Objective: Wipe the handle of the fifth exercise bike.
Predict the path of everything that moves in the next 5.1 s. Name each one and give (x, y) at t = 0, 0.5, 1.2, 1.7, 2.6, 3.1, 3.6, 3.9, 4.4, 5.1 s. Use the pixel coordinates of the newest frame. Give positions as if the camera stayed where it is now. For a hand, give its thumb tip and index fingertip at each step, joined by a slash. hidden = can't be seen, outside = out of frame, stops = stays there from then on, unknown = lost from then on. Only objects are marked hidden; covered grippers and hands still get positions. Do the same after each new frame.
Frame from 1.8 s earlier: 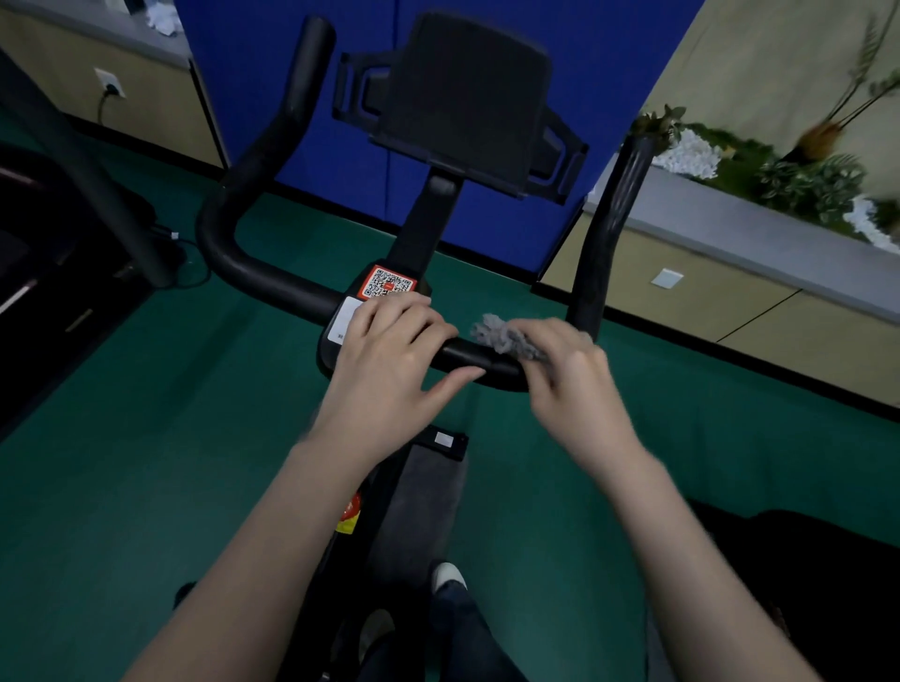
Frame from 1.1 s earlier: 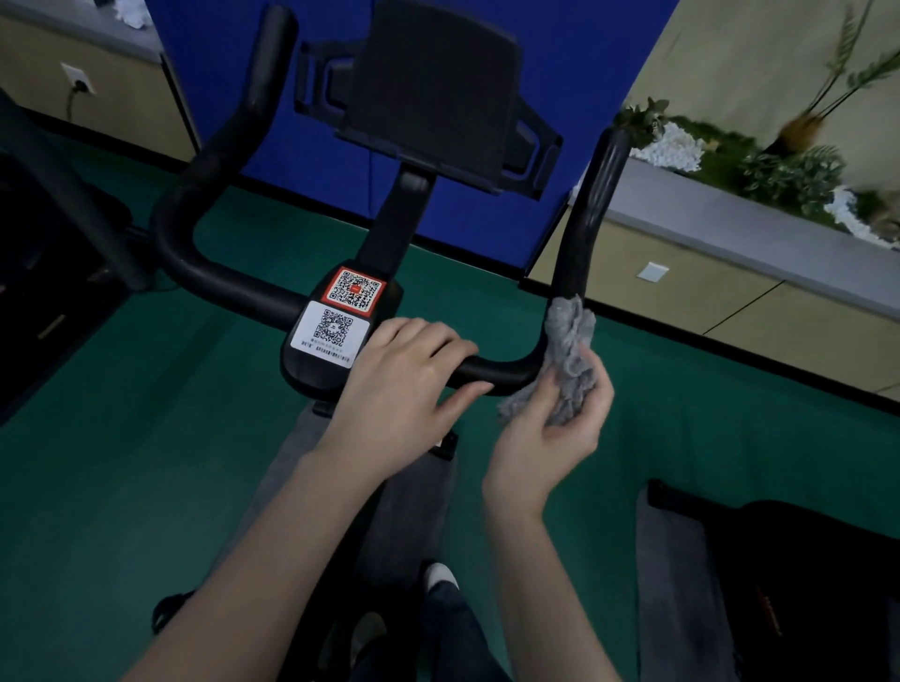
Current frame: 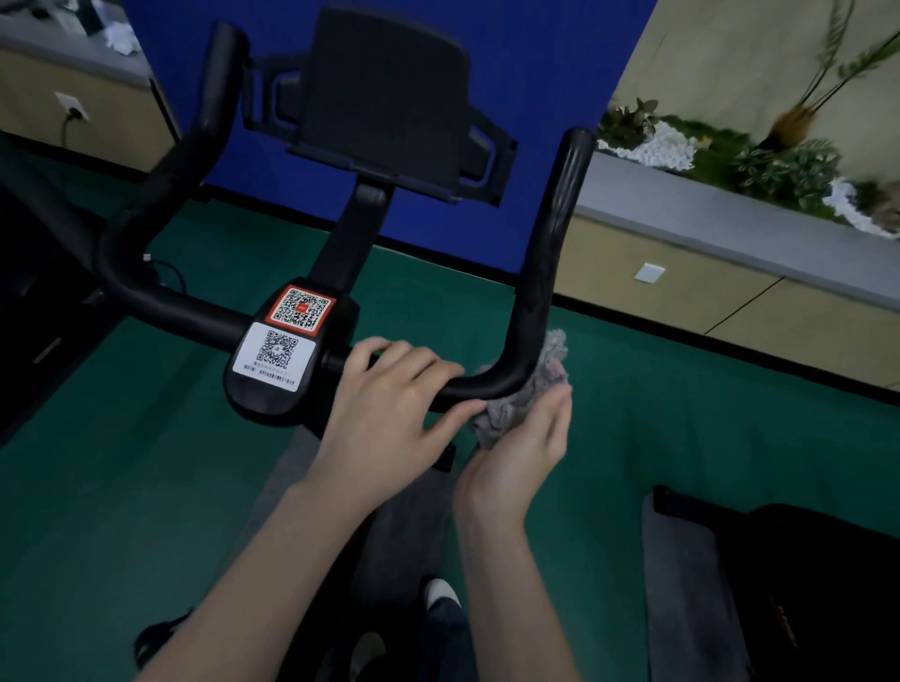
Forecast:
grey cleaning cloth: (530, 391) (549, 345) (481, 346) (487, 338) (564, 317) (523, 378) (532, 366) (533, 350) (573, 260) (544, 237)
left hand: (481, 398)/(457, 376) (482, 392)/(461, 376) (483, 397)/(461, 374) (490, 384)/(457, 378) (539, 357)/(507, 335) (538, 358)/(512, 335) (539, 357)/(508, 339) (539, 355)/(505, 333) (555, 308)/(524, 284) (554, 308)/(522, 288)
right hand: (554, 382)/(542, 356) (548, 352)/(558, 331) (469, 359)/(466, 368) (483, 322)/(476, 327) (565, 334)/(572, 313) (521, 346)/(512, 333) (536, 336)/(529, 328) (541, 325)/(541, 317) (565, 267)/(571, 253) (544, 253)/(536, 235)

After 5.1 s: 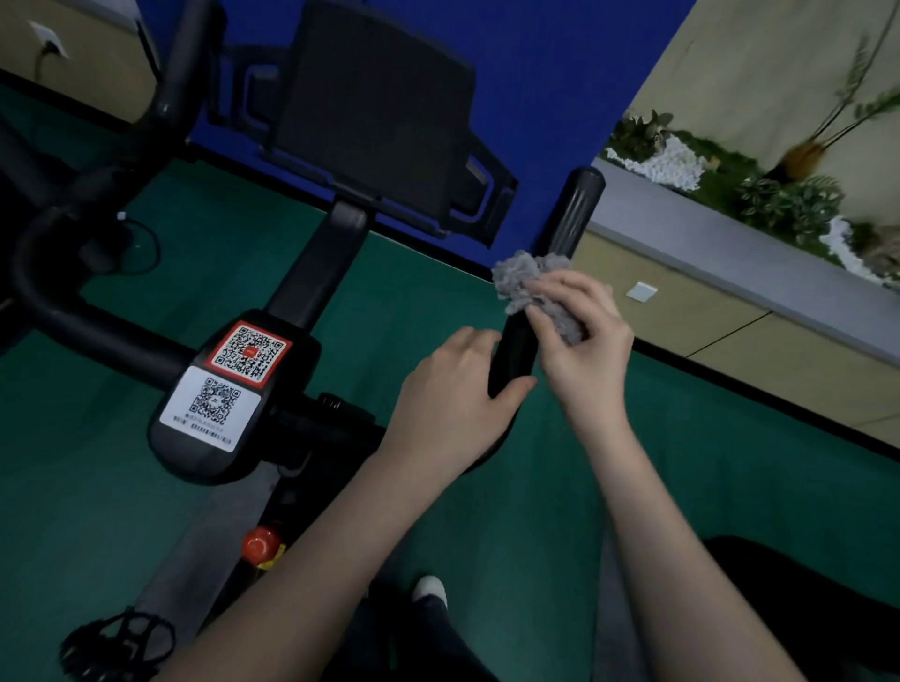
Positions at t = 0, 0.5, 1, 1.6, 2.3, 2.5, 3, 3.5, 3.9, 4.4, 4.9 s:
grey cleaning cloth: (536, 288) (508, 272) (521, 227) (520, 245) (582, 271) (580, 260) (589, 206) (569, 164) (566, 173) (591, 196) (576, 316)
left hand: (536, 372)/(505, 339) (537, 371)/(506, 339) (542, 363)/(504, 331) (548, 324)/(517, 292) (545, 325)/(525, 283) (545, 324)/(529, 284) (547, 322)/(525, 281) (546, 318)/(522, 280) (548, 321)/(524, 280) (545, 322)/(524, 282) (554, 317)/(525, 283)
right hand: (533, 305)/(527, 286) (520, 264)/(508, 260) (526, 217)/(516, 219) (540, 261)/(526, 250) (575, 285)/(603, 254) (577, 263)/(594, 240) (598, 202)/(587, 184) (586, 165)/(560, 157) (563, 162)/(551, 179) (605, 192)/(592, 184) (575, 301)/(570, 288)

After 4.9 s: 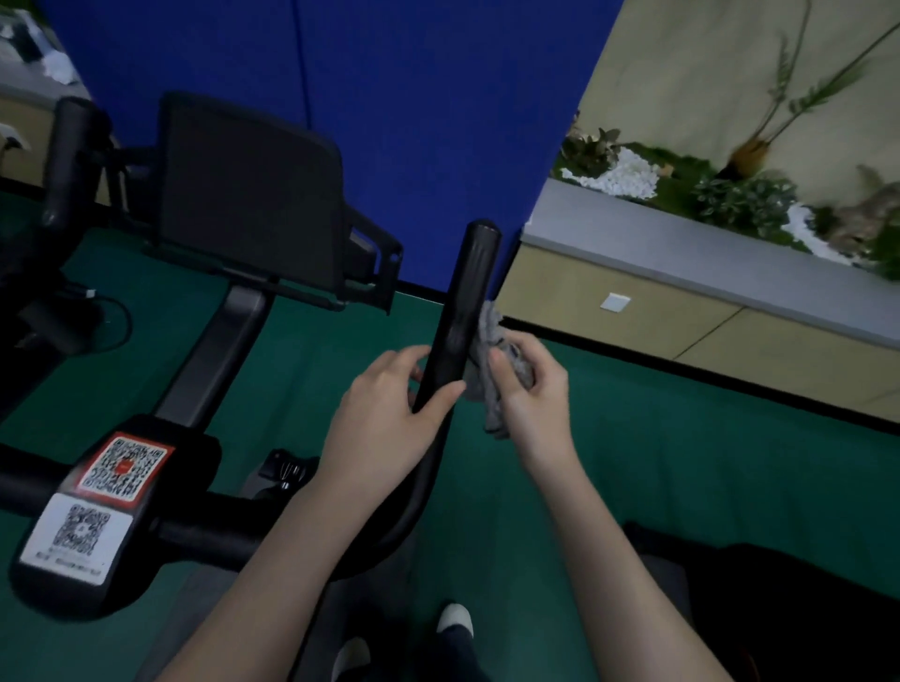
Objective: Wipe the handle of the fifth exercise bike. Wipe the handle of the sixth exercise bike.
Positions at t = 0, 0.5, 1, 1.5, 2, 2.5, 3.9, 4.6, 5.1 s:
grey cleaning cloth: (496, 366) (656, 393) (834, 424) (775, 349) (649, 260) (587, 202) (326, 106) (205, 79) (54, 107)
left hand: (462, 376)/(436, 340) (573, 379)/(552, 342) (709, 411)/(682, 374) (656, 367)/(633, 337) (555, 298)/(530, 283) (513, 250)/(486, 244) (306, 176)/(278, 185) (217, 158)/(193, 176) (89, 191)/(59, 217)
right hand: (492, 350)/(487, 337) (663, 379)/(668, 369) (834, 416)/(852, 410) (779, 338)/(781, 332) (653, 247)/(650, 244) (587, 192)/(585, 190) (319, 101)/(313, 95) (194, 74)/(185, 70) (44, 104)/(32, 100)

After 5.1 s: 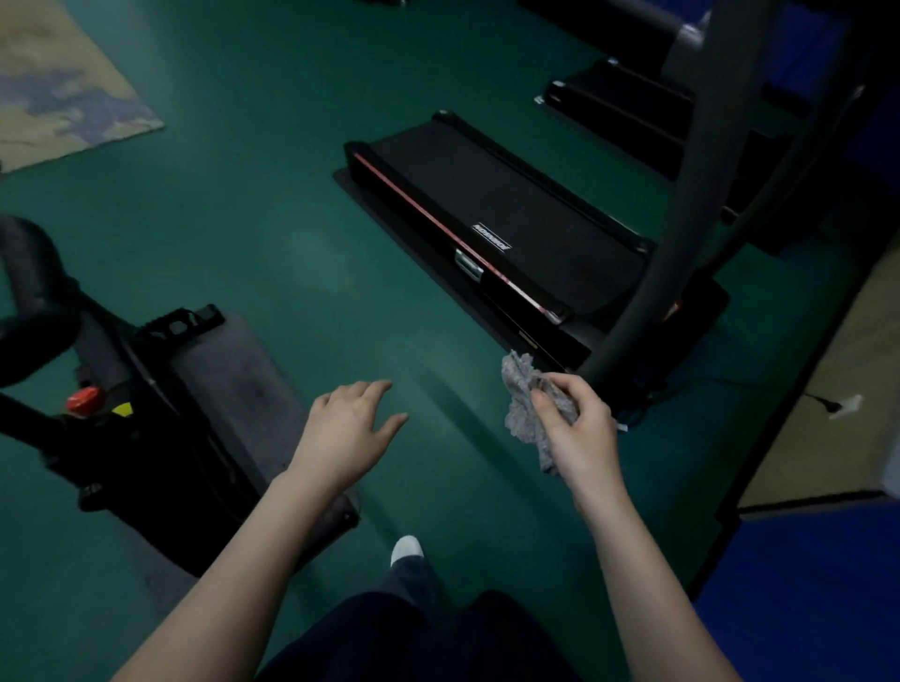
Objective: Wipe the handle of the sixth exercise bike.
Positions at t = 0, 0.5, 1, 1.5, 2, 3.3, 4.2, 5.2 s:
grey cleaning cloth: (533, 402) (406, 307) (375, 206) (300, 173) (172, 132) outside outside outside
left hand: (405, 408)/(387, 375) (307, 366)/(282, 346) (295, 277)/(263, 272) (248, 250)/(216, 252) (157, 218)/(125, 225) (97, 238)/(81, 273) (45, 218)/(72, 281) (7, 196)/(11, 240)
right hand: (534, 392)/(535, 380) (402, 297)/(401, 289) (371, 198)/(368, 193) (295, 168)/(290, 163) (165, 128)/(157, 124) outside outside outside

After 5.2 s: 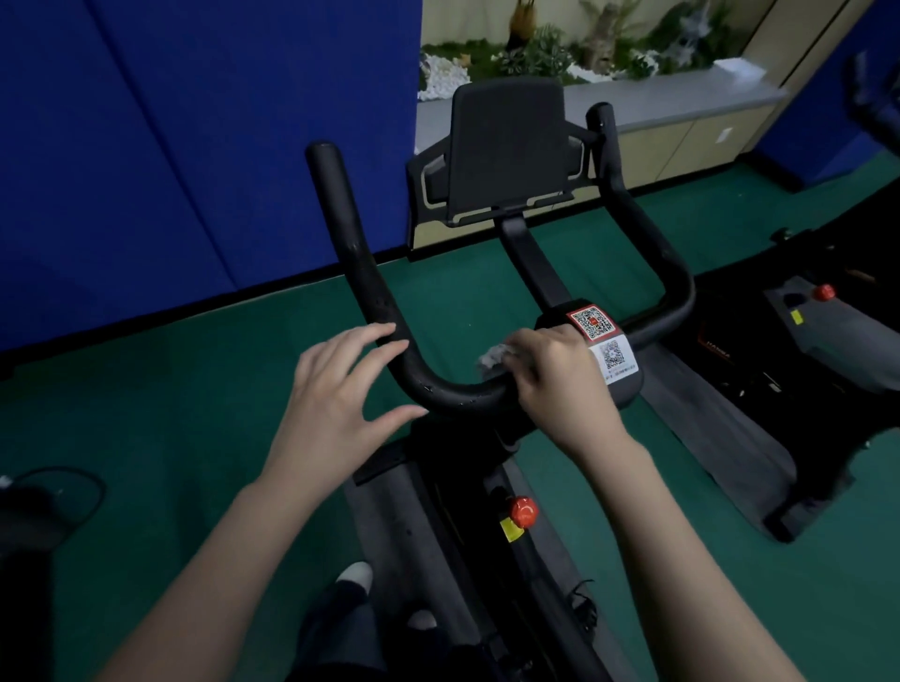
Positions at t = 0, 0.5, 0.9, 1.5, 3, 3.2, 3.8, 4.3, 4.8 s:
grey cleaning cloth: (499, 360) (516, 350) (552, 346) (548, 420) (440, 442) (450, 443) (417, 440) (470, 366) (431, 364)
left hand: (426, 409)/(405, 344) (421, 402)/(401, 341) (420, 399)/(404, 340) (533, 387)/(539, 339) (405, 383)/(409, 333) (392, 386)/(406, 332) (381, 362)/(402, 324) (380, 348)/(398, 310) (382, 348)/(397, 310)
right hand: (517, 356)/(511, 353) (538, 362)/(526, 346) (563, 374)/(563, 346) (557, 417)/(577, 405) (458, 423)/(463, 424) (466, 425)/(474, 418) (438, 426)/(448, 419) (467, 390)/(476, 368) (426, 372)/(443, 356)

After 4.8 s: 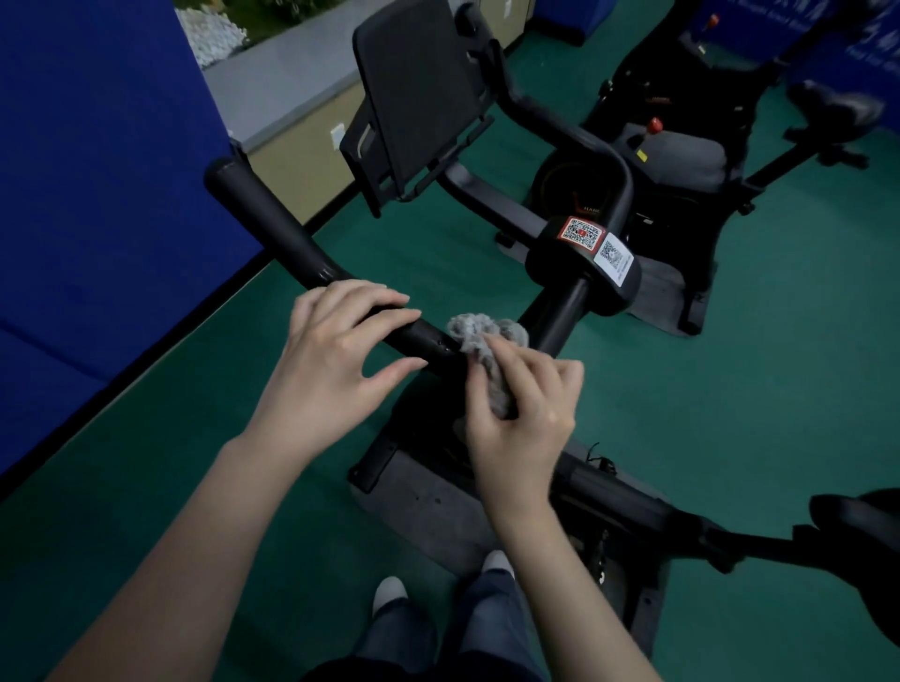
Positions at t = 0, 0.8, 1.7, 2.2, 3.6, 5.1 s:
grey cleaning cloth: (487, 349) (491, 343) (435, 323) (453, 354) (405, 386) (404, 292)
left hand: (421, 360)/(412, 314) (400, 364)/(377, 320) (498, 380)/(415, 351) (502, 377)/(406, 355) (512, 373)/(467, 365) (460, 362)/(442, 363)
right hand: (486, 359)/(494, 335) (491, 353)/(485, 332) (431, 319)/(412, 313) (452, 356)/(427, 346) (400, 393)/(391, 392) (395, 294)/(390, 276)

